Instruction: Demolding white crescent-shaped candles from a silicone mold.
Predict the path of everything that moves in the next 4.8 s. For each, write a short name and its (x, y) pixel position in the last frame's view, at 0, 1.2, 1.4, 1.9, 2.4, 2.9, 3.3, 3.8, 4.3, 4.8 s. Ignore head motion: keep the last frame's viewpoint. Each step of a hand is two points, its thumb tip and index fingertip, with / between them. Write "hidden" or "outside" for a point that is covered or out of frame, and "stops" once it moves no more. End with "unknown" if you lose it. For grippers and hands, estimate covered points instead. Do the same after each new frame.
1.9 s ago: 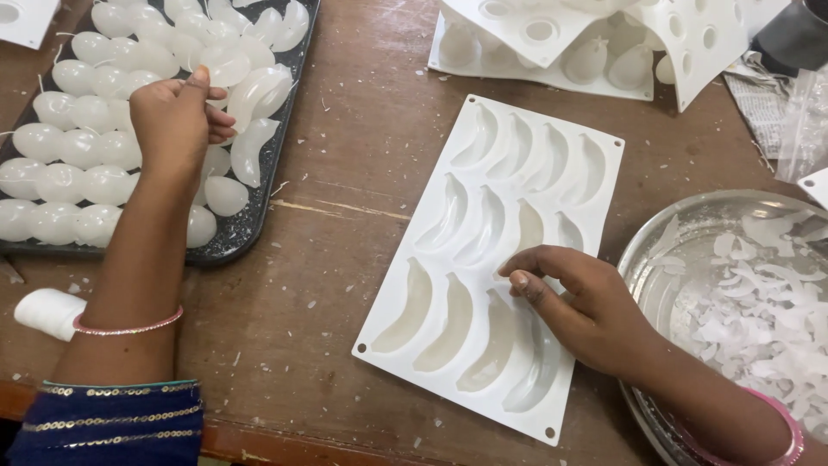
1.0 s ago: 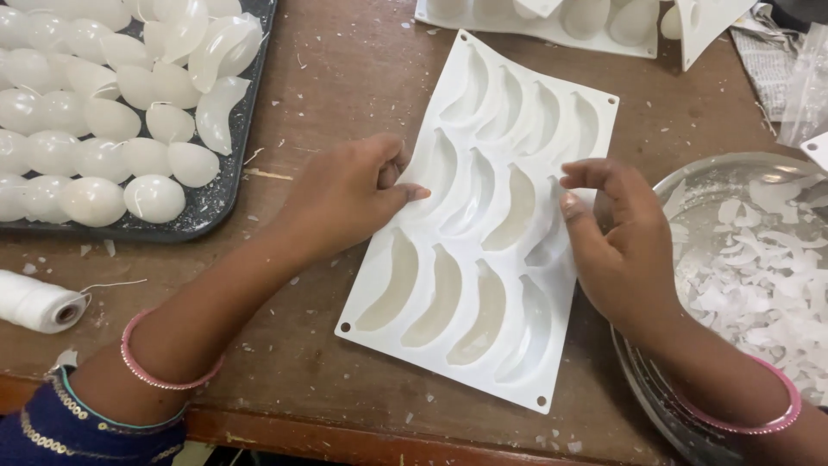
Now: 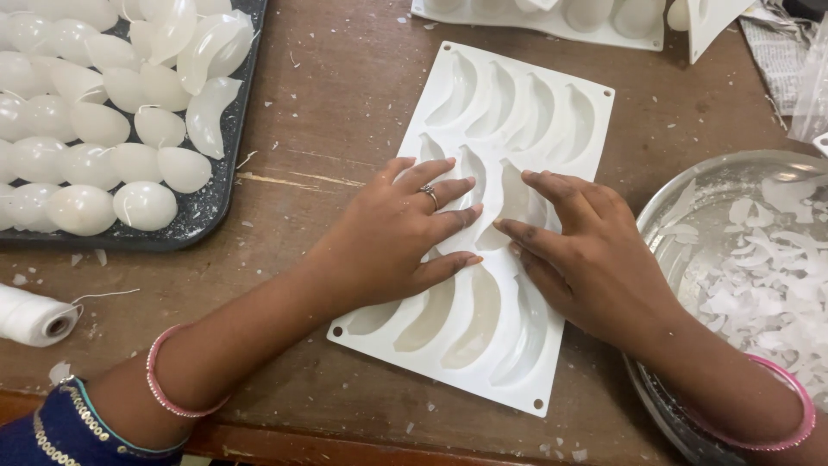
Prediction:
white silicone mold with crescent cavities: (476, 223) (476, 223) (476, 223) (481, 210) (430, 193) (423, 186) (415, 175) (425, 171) (438, 144) (462, 168)
round steel plate with wax scraps: (770, 308) (770, 308) (770, 308) (770, 308) (794, 331) (792, 235) (799, 195) (792, 249) stops
white crescent candle: (480, 318) (480, 318) (480, 318) (487, 316) (409, 285) (400, 280) (388, 273) (390, 258) (428, 235) (483, 251)
white crescent candle: (432, 315) (432, 315) (432, 315) (451, 302) (378, 264) (367, 258) (350, 254) (349, 246) (366, 248) (424, 251)
white crescent candle: (373, 317) (373, 317) (373, 317) (390, 293) (320, 249) (310, 239) (303, 235) (304, 213) (333, 202) (376, 203)
white crescent candle: (511, 203) (511, 203) (511, 203) (517, 203) (464, 188) (457, 183) (444, 177) (447, 172) (462, 151) (500, 162)
left hand: (474, 261)/(477, 210) (486, 231)/(462, 210) (482, 235)/(457, 201) (439, 226)/(375, 190) (365, 165)/(333, 149) (358, 156)/(321, 142) (347, 153)/(309, 147) (342, 292)/(327, 320) (423, 257)/(437, 281) (475, 300)/(476, 301)
right hand: (524, 262)/(501, 225) (522, 256)/(508, 222) (526, 250)/(523, 222) (563, 252)/(572, 190) (619, 298)/(587, 235) (606, 224)/(607, 198) (654, 176)/(647, 157) (571, 204)/(581, 162) (510, 278)/(517, 263) (522, 251)/(503, 217)

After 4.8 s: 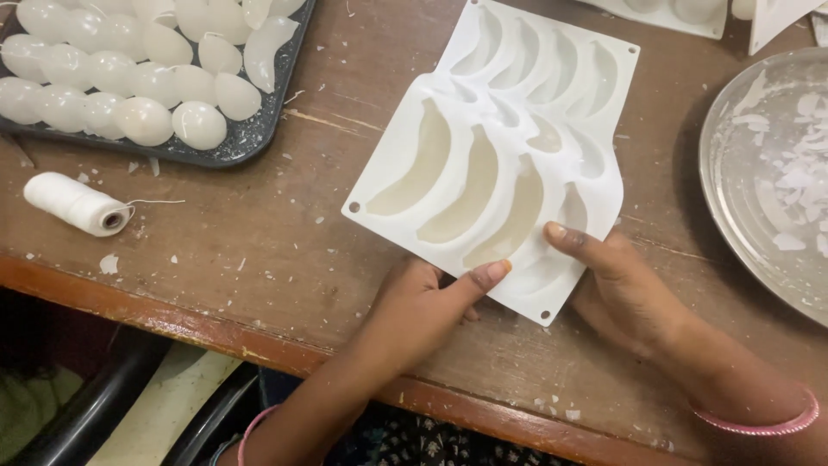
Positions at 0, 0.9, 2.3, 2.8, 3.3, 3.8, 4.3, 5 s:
white silicone mold with crescent cavities: (505, 142) (527, 184) (527, 179) (529, 194) (509, 182) (511, 167) (526, 174) (536, 178)
white crescent candle: (517, 217) (554, 269) (536, 303) (609, 228) (592, 260) (470, 271) (477, 255) (498, 251)
white crescent candle: (471, 189) (500, 229) (499, 238) (487, 259) (436, 238) (419, 211) (429, 247) (446, 260)
white crescent candle: (422, 163) (441, 190) (445, 201) (438, 234) (397, 211) (392, 177) (416, 194) (424, 208)
white crescent candle: (545, 133) (584, 177) (571, 182) (559, 188) (538, 181) (533, 180) (548, 177) (553, 177)
left hand: (504, 266)/(501, 273) (485, 282)/(515, 316) (500, 298)/(509, 298) (517, 312)/(507, 339) (444, 275)/(424, 321) (408, 244)/(421, 258) (435, 273)/(434, 263) (448, 291)/(445, 286)
right hand: (554, 226)/(537, 201) (584, 301)/(556, 231) (516, 330)/(530, 257) (674, 219)/(597, 215) (570, 237)/(597, 221) (450, 284)/(436, 248) (444, 267)/(433, 230) (466, 278)/(446, 240)

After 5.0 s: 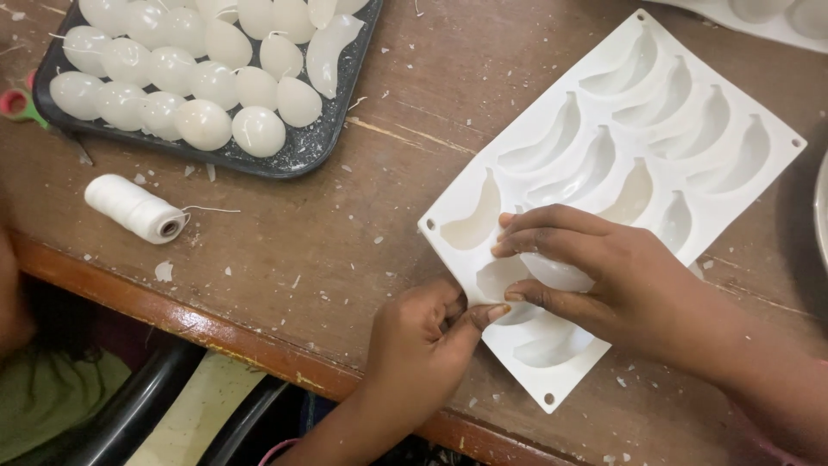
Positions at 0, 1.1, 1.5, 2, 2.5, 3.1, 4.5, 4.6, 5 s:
white silicone mold with crescent cavities: (608, 194) (596, 202) (586, 203) (587, 203) (583, 205) (585, 193) stops
white crescent candle: (559, 271) (555, 273) (573, 246) (633, 184) (639, 191) (610, 209) outside outside outside
white crescent candle: (499, 274) (507, 262) (523, 247) (576, 192) (587, 202) (465, 233) outside outside outside
white crescent candle: (477, 217) (464, 215) (458, 213) (463, 219) (456, 227) hidden (453, 219) stops
white crescent candle: (631, 195) (622, 192) (622, 179) hidden hidden hidden (640, 183) stops
left hand: (503, 310)/(497, 302) (501, 301)/(509, 281) (495, 297)/(496, 294) (500, 311)/(491, 301) (496, 322)/(459, 313) (441, 251)/(477, 211) outside outside outside
right hand: (522, 297)/(502, 255) (519, 298)/(510, 236) (533, 273)/(526, 216) (610, 152)/(570, 167) (640, 132)/(578, 152) (613, 148)/(546, 161) (460, 288)/(467, 214) (457, 294)/(463, 217) (456, 287)/(463, 206)

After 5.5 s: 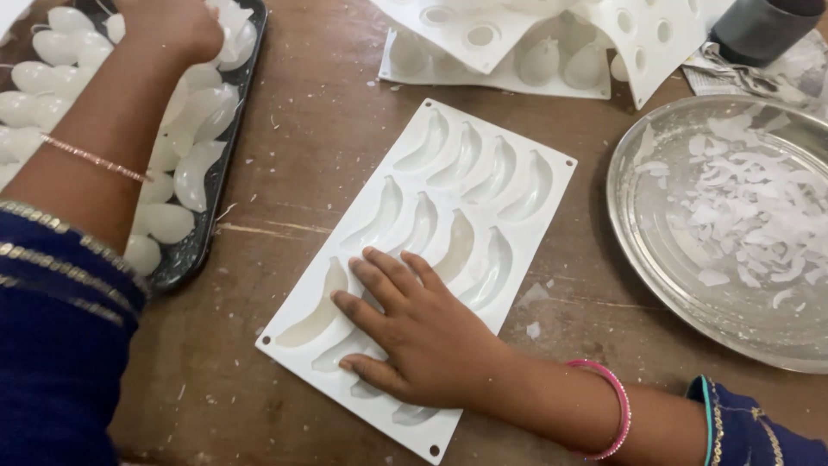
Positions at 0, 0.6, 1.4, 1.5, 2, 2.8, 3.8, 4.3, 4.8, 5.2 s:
white silicone mold with crescent cavities: (427, 259) (427, 259) (443, 258) (444, 258) (433, 267) (428, 265) (440, 267) stops
white crescent candle: (320, 308) (320, 308) (328, 316) (329, 314) (352, 334) (353, 273) (248, 29) (253, 26) hidden hidden
left hand: (210, 22)/(191, 13) (318, 333)/(294, 311) (284, 312)/(279, 318) (276, 310)/(271, 317) (294, 310)/(293, 315) (299, 318)/(242, 267) (254, 35)/(222, 30) (261, 40)/(238, 37) (348, 104)/(325, 104) (388, 229)/(367, 197)
right hand: (346, 367)/(344, 294) (358, 359)/(352, 293) (364, 342)/(364, 327) (367, 339)/(369, 332) (365, 355)/(357, 336) (401, 294)/(385, 272) (384, 342)/(393, 337) (388, 344)/(394, 335) (386, 345)/(393, 335) (387, 351)/(389, 339)

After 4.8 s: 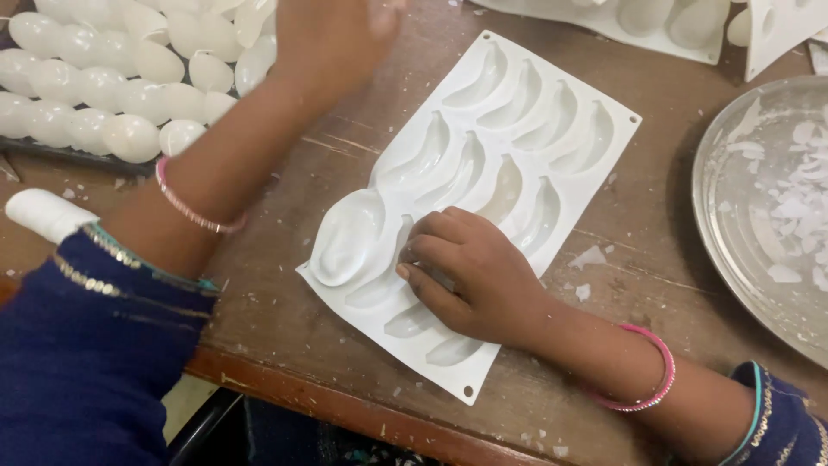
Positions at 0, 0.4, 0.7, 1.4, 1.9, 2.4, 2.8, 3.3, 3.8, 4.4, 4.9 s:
white silicone mold with crescent cavities: (476, 201) (476, 201) (476, 201) (467, 209) (470, 217) (480, 212) (502, 234) (471, 212) (473, 212) (483, 237) (482, 241)
white crescent candle: (505, 190) (505, 190) (505, 190) (505, 190) (496, 209) (508, 207) (536, 226) (498, 207) (498, 213) (512, 234) (515, 234)
left hand: (400, 8)/(373, 4) (424, 157)/(406, 120) (421, 165)/(406, 123) (426, 162)/(400, 109) (441, 199)/(449, 169) (443, 203)/(436, 145) (490, 265)/(475, 210) (443, 222)/(444, 181) (466, 241)/(423, 141) (477, 280)/(484, 227) (470, 280)/(497, 226)
right hand: (407, 274)/(416, 266) (406, 281)/(410, 270) (407, 283)/(402, 268) (406, 286)/(401, 270) (515, 153)/(518, 153) (563, 134)/(557, 118) (597, 128)/(619, 94) (544, 143)/(539, 132) (514, 169)/(518, 153) (531, 159)/(537, 150) (526, 159)/(528, 150)

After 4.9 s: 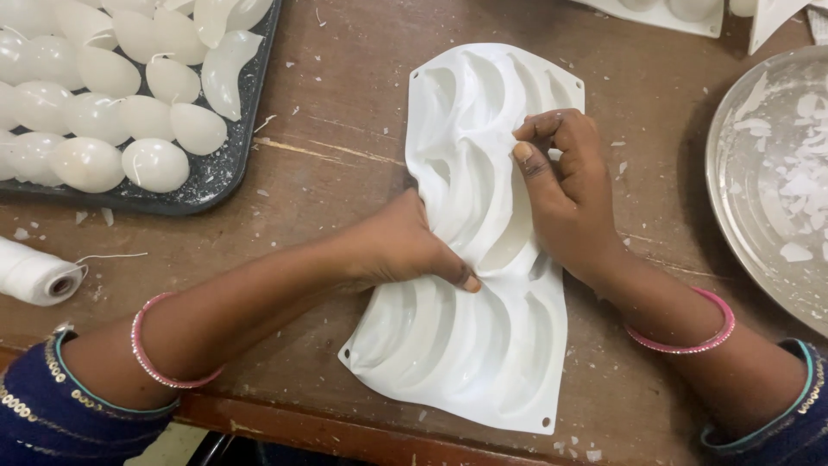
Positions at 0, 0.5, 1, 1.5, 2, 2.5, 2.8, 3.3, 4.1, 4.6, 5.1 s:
white silicone mold with crescent cavities: (479, 239) (479, 239) (479, 235) (474, 237) (471, 238) (416, 227) (417, 231) (407, 237) stops
white crescent candle: (514, 230) (515, 232) (513, 208) (528, 226) (533, 212) (523, 225) (517, 203) (512, 206) (456, 203) outside outside
left hand: (471, 284)/(493, 222) (472, 284)/(493, 219) (483, 280)/(497, 213) (484, 289)/(495, 223) (474, 296)/(483, 223) (401, 149)/(364, 212) (373, 100)/(327, 119) (435, 168)/(423, 155) (448, 273)/(460, 176) outside (190, 17)/outside
right hand: (521, 150)/(522, 140) (517, 153)/(511, 149) (528, 186)/(484, 140) (537, 277)/(489, 141) (561, 265)/(494, 135) (519, 182)/(474, 159) (495, 224)/(467, 175) (503, 242)/(502, 199) (485, 207)/(461, 139) (510, 165)/(486, 161) (490, 169)/(471, 174)

